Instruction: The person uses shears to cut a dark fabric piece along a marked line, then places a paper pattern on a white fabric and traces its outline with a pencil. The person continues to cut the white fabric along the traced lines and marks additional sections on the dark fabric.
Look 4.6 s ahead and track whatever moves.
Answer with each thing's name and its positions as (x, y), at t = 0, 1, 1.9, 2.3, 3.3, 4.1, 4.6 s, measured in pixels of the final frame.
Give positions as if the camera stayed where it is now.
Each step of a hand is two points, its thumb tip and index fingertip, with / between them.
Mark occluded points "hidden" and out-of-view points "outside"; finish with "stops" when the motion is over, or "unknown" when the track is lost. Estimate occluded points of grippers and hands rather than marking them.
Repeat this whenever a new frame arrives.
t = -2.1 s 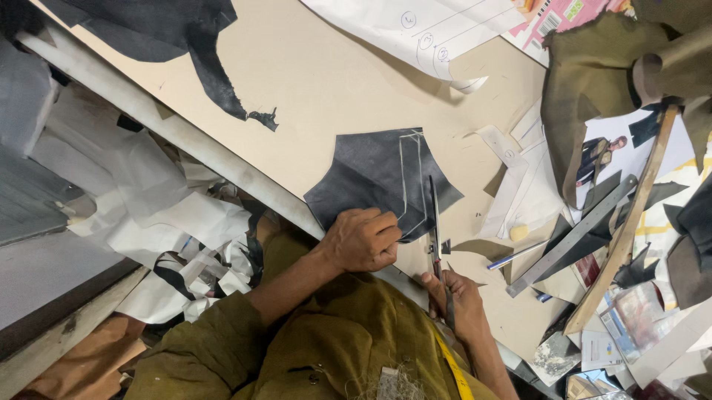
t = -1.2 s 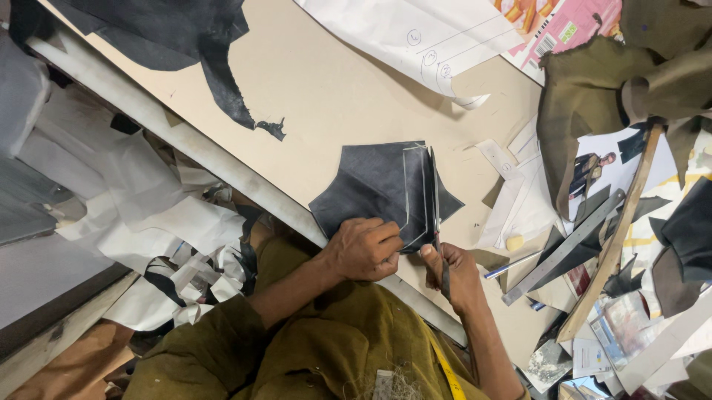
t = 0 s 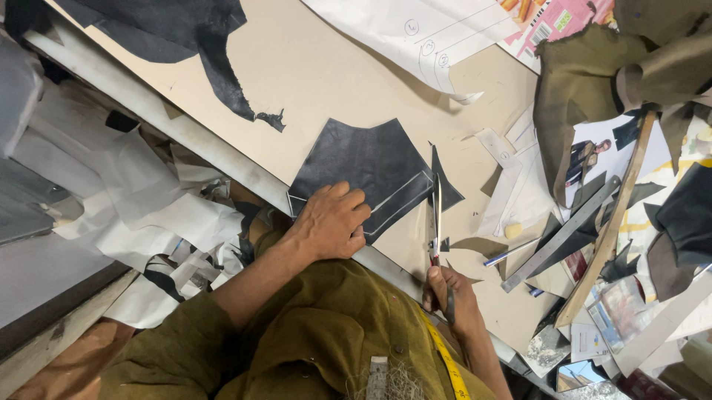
dark leather piece with chalked chevron: (367, 183) (371, 187) (373, 190) (378, 162) (354, 155) (370, 157) (363, 148)
left hand: (356, 230)/(356, 220) (321, 180)/(306, 148) (327, 179)/(309, 154) (343, 130)/(350, 113) (397, 212)/(392, 201) (338, 134)/(329, 108) (310, 129)/(300, 116)
right hand: (433, 265)/(430, 292) (418, 267)/(424, 297) (422, 263)/(421, 290) (441, 283)/(434, 309) (420, 270)/(424, 297) (421, 269)/(426, 299) (418, 268)/(424, 292)

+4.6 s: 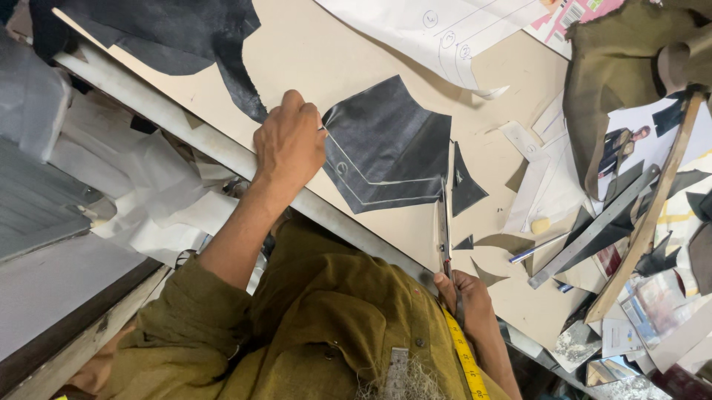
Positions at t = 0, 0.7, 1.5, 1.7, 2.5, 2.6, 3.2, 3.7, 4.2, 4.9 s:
red-handled shears: (445, 247) (441, 237) (434, 231) (435, 230) (434, 226) (427, 218) (417, 201) (415, 200) (417, 203) (405, 241)
dark leather piece with chalked chevron: (376, 158) (377, 125) (370, 126) (369, 127) (370, 125) (369, 123) (359, 124) (355, 124) (359, 122) (368, 175)
left hand: (323, 141)/(313, 130) (396, 188)/(400, 182) (373, 190)/(378, 190) (374, 189)/(377, 190) (372, 187)/(374, 192) (372, 189)/(373, 192) (374, 189)/(374, 193) (375, 188)/(376, 192) (362, 181)/(365, 156) (377, 214)/(384, 198)
right hand: (437, 274)/(443, 298) (464, 262)/(448, 285) (448, 257)/(456, 272) (446, 257)/(458, 272) (438, 252)/(458, 266) (435, 246)/(450, 260) (421, 227)/(435, 242) (416, 225)/(437, 242) (416, 226)/(436, 244) (419, 250)/(421, 277)

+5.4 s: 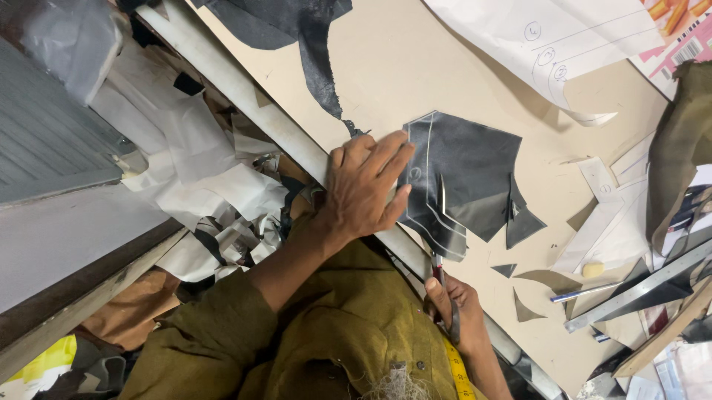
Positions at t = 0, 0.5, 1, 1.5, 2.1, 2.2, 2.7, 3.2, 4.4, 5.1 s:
red-handled shears: (437, 256) (442, 247) (445, 222) (445, 209) (444, 201) (445, 199) (449, 198) (531, 288) hidden (456, 279)
dark leather piece with chalked chevron: (419, 206) (422, 206) (424, 203) (424, 204) (424, 204) (425, 204) (428, 206) (418, 232) hidden hidden
right hand: (431, 279)/(429, 303) (431, 267)/(433, 293) (429, 253)/(436, 285) (430, 247)/(430, 281) (427, 239)/(431, 271) (428, 233)/(431, 263) (432, 232)/(433, 252) (485, 312)/(499, 322) unknown

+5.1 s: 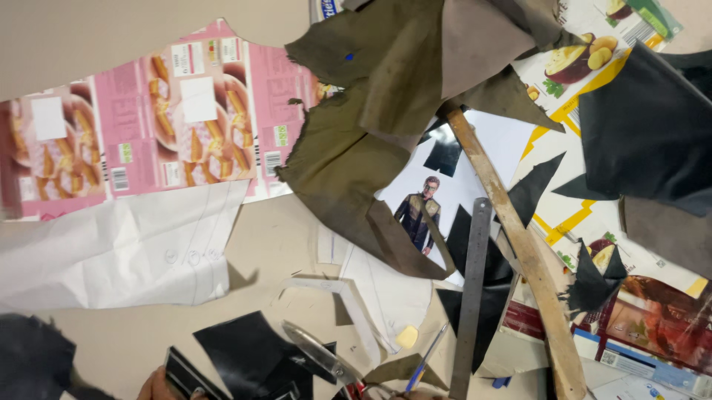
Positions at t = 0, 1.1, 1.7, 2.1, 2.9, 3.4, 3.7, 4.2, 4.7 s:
red-handled shears: (339, 371) (313, 385) (313, 385) (313, 385) (313, 385) (336, 344) (343, 371) outside outside
dark leather piece with chalked chevron: hidden (210, 378) (210, 378) (213, 386) (219, 364) (261, 327) (279, 331) (284, 339) (279, 337)
large dark leather offcut: (254, 356) (254, 356) (254, 356) (255, 314) (379, 251) stops
small triangular dark leather scrap: (323, 358) hidden (359, 263) (352, 263) hidden hidden hidden hidden hidden
right hand: (408, 390)/(406, 388) (272, 318)/(285, 306) (322, 315)/(332, 299) (302, 326)/(314, 314) (263, 313)/(258, 298) (368, 380)/(378, 360) outside outside outside

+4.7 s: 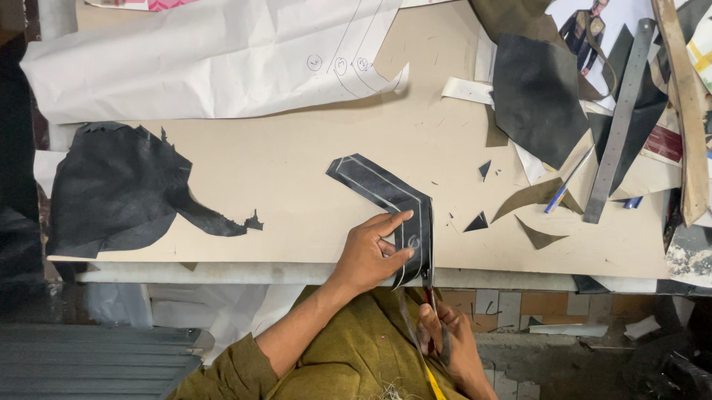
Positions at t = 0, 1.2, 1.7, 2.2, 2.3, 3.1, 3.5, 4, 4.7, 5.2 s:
red-handled shears: (429, 278) (568, 228) (578, 205) stops
dark leather piece with chalked chevron: (414, 206) (344, 219) (349, 224) (422, 217) (416, 221) (394, 169) (400, 155) stops
long white paper pattern: (211, 64) (211, 64) (226, 86) (206, 124) (206, 136) (232, 155) (244, 153) (227, 182) stops
left hand: (411, 251)/(411, 209) (321, 214)/(330, 205) (332, 125)/(344, 113) (317, 172)/(328, 152) (319, 180)/(331, 161) (340, 202)/(347, 183) (341, 189)/(342, 163) (323, 123)/(289, 109) (333, 125)/(295, 112) (332, 127)/(295, 110)
right hand: (424, 300)/(427, 333) (547, 266)/(562, 272) (394, 214)/(396, 189) (458, 209)/(471, 223) (451, 218)/(468, 226) (410, 88)/(423, 94) (384, 199)/(392, 174) (398, 193)/(395, 178) (402, 198)/(389, 173) (402, 200)/(390, 173)

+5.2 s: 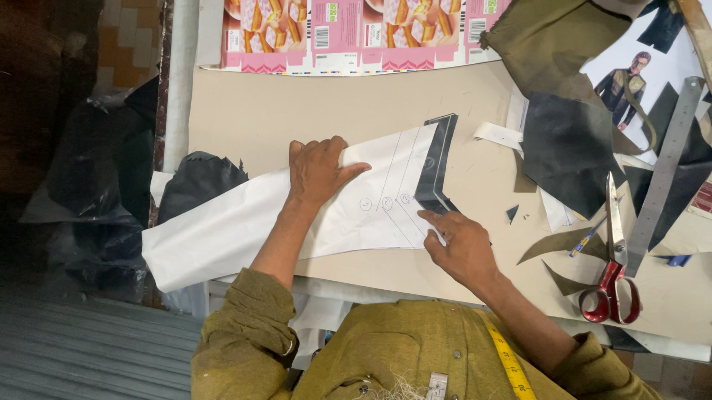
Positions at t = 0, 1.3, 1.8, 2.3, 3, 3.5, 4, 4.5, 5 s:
large dark leather offcut: (567, 153) (567, 153) (567, 153) (567, 153) (567, 153) (567, 153) (567, 153) (567, 153) (545, 117)
left hand: (370, 170)/(339, 157) (417, 204)/(398, 169) (423, 209)/(400, 170) (440, 226)/(398, 173) (444, 230)/(391, 168) (444, 229)/(388, 167) (440, 234)/(389, 169) (440, 238)/(384, 177) (437, 238)/(386, 178)
right hand: (432, 236)/(421, 211) (448, 239)/(460, 225) (449, 239)/(465, 226) (448, 235)/(466, 224) (472, 251)/(457, 233) (470, 254)/(457, 236) (517, 254)/(512, 244) (581, 215)/(595, 209) (556, 191)/(587, 176)

